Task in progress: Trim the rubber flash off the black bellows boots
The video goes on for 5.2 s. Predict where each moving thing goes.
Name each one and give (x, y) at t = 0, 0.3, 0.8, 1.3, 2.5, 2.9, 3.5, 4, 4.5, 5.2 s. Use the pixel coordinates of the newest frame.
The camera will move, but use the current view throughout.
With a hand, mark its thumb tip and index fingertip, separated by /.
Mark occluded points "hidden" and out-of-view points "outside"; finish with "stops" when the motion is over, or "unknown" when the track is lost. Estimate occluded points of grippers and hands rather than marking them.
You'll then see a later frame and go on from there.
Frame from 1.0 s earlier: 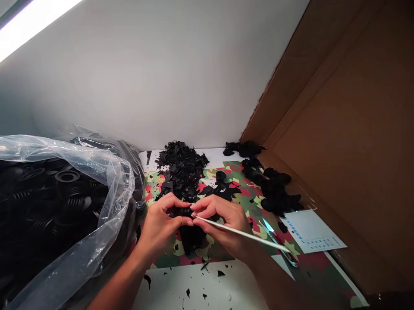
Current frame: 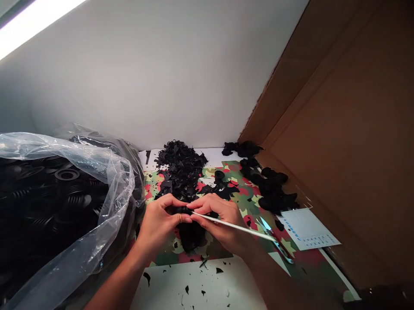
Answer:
white-handled trimming blade: (231, 226) (231, 236) (235, 219) (237, 227) (236, 225) (228, 236) (221, 202) (263, 201) (238, 230) (236, 221)
left hand: (193, 215)/(187, 211) (194, 214)/(188, 212) (190, 211)/(186, 210) (191, 211)/(188, 209) (190, 210)/(187, 212) (193, 211)/(187, 211) (197, 213)/(193, 203) (189, 205)/(185, 209) (188, 203)/(184, 208) (191, 207)/(186, 210)
right hand: (193, 214)/(196, 222) (193, 215)/(193, 223) (198, 207)/(202, 217) (196, 213)/(199, 220) (195, 213)/(197, 220) (199, 202)/(195, 211) (192, 202)/(199, 215) (237, 185)/(209, 201) (196, 212)/(200, 219) (207, 196)/(202, 201)

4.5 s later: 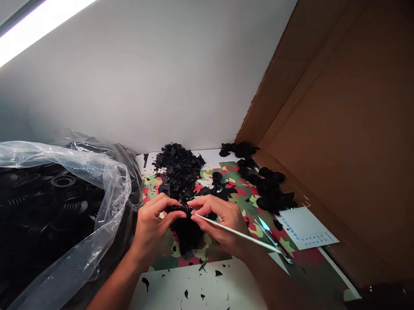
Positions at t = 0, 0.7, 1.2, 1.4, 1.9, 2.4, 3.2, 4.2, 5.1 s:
white-handled trimming blade: (235, 232) (233, 223) (235, 215) (239, 213) (235, 216) (225, 234) (242, 200) (237, 200) (230, 226)
left hand: (186, 207)/(182, 211) (189, 210)/(184, 213) (183, 208)/(181, 208) (183, 206)/(179, 203) (190, 210)/(179, 204) (191, 212)/(182, 214) (171, 198)/(177, 191) (189, 233)/(203, 234) (193, 245)/(195, 226)
right hand: (194, 215)/(197, 222) (205, 198)/(200, 204) (196, 206)/(199, 214) (198, 205)/(201, 212) (195, 207)/(196, 213) (199, 199)/(196, 208) (209, 187)/(210, 194) (209, 192)/(215, 201) (192, 217)/(196, 221)

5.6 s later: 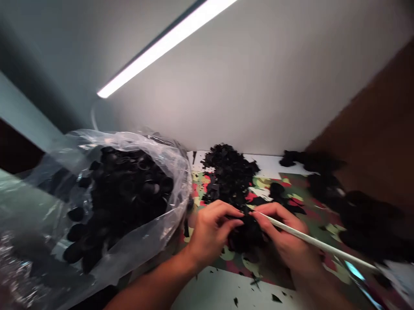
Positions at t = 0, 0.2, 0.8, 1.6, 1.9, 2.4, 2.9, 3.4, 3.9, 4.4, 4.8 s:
white-handled trimming blade: (310, 240) (314, 231) (311, 238) (258, 240) (257, 229) (280, 215) (283, 198) (261, 248) (338, 224) (315, 241) (254, 260)
black rubber bellows boot: (237, 220) (236, 212) (240, 206) (238, 213) (243, 217) (253, 218) (247, 214) (238, 214) (244, 218) (240, 214) (236, 217)
left hand: (242, 217)/(245, 219) (247, 211)/(242, 217) (247, 214)/(240, 194) (237, 215)/(243, 206) (246, 216)/(251, 211) (258, 217)/(271, 224) (257, 218)/(258, 222) (240, 210)/(248, 215) (250, 219)/(253, 217) (244, 214)/(244, 215) (240, 215)/(245, 219)
right hand: (255, 211)/(257, 220) (261, 204)/(263, 213) (258, 213)/(261, 221) (243, 209)/(244, 211) (255, 209)/(257, 217) (262, 203)/(267, 214) (271, 187)/(278, 203) (250, 209)/(246, 215) (292, 191)/(293, 208) (278, 201)/(259, 207) (255, 216)/(246, 223)

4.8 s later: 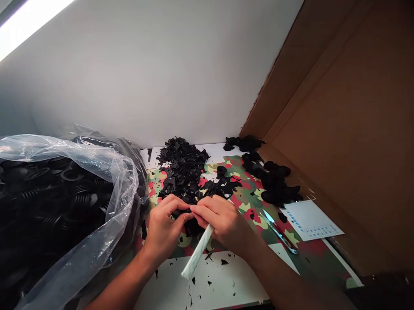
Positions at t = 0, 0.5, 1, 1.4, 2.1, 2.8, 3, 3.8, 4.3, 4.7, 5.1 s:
white-handled trimming blade: (199, 250) (197, 212) (217, 201) (229, 199) (244, 219) (245, 232) (207, 247) (221, 203) (222, 190) (228, 195) (241, 207)
black rubber bellows boot: (184, 214) (181, 214) (188, 206) (190, 204) (185, 198) (184, 202) (190, 208) (198, 212) (191, 207) (194, 205) (192, 203)
left hand: (189, 210)/(191, 214) (195, 215)/(193, 216) (193, 211)/(188, 202) (191, 208)/(186, 200) (185, 201)/(182, 193) (180, 196)/(183, 193) (187, 200)/(190, 202) (201, 214)/(206, 218) (197, 211)/(192, 203) (198, 212)/(191, 201) (191, 210)/(185, 202)
right hand: (198, 208)/(193, 217) (210, 191)/(204, 199) (194, 201)/(200, 209) (199, 199)/(200, 208) (205, 203)/(204, 203) (208, 201)/(200, 204) (191, 210)/(183, 203) (206, 193)/(207, 201) (202, 199)/(206, 205) (198, 204)/(202, 213) (209, 198)/(201, 209)

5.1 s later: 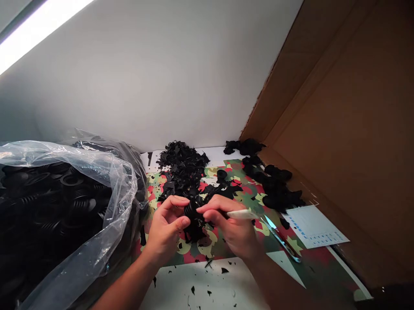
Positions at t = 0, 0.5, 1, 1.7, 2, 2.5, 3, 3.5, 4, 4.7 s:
white-handled trimming blade: (241, 214) (247, 233) (230, 257) (207, 268) (241, 229) (197, 270) (234, 231) (194, 269) (235, 243) (190, 260)
left hand: (190, 217)/(185, 208) (186, 211)/(181, 200) (190, 217)/(184, 203) (188, 218)/(181, 205) (182, 217)/(177, 202) (189, 217)/(183, 204) (185, 218)/(180, 206) (189, 218)/(183, 205) (185, 216)/(180, 205) (189, 217)/(184, 207)
right hand: (208, 205)/(201, 216) (204, 213)/(204, 211) (200, 215)/(191, 212) (203, 211)/(198, 220) (221, 196)/(219, 207) (194, 216)/(188, 219) (218, 199)/(216, 210) (196, 217)/(189, 224) (217, 202)/(217, 218) (199, 216)/(190, 224)

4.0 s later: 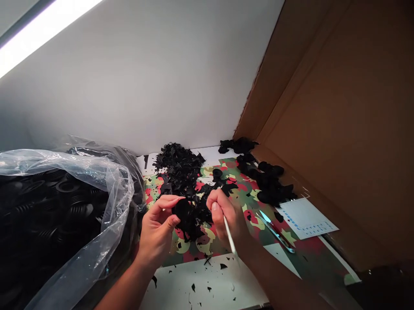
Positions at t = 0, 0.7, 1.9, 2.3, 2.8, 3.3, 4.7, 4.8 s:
white-handled trimming blade: (230, 238) (188, 258) (204, 214) (212, 202) (211, 206) (225, 191) (215, 191) (215, 192)
black rubber bellows boot: (182, 208) (184, 210) (183, 212) (185, 212) (187, 215) (176, 206) (185, 213) (185, 213)
left hand: (181, 215)/(177, 205) (185, 216)/(180, 206) (184, 218)/(180, 209) (187, 219)/(180, 212) (188, 220)/(189, 220) (181, 212)/(174, 208) (187, 218)/(186, 216) (187, 217)/(188, 218)
right hand: (212, 200)/(212, 215) (195, 214)/(187, 223) (210, 196)/(206, 201) (195, 202)/(199, 209) (191, 211)/(196, 214) (195, 206)/(199, 207) (188, 209)/(193, 211) (188, 210)/(194, 212)

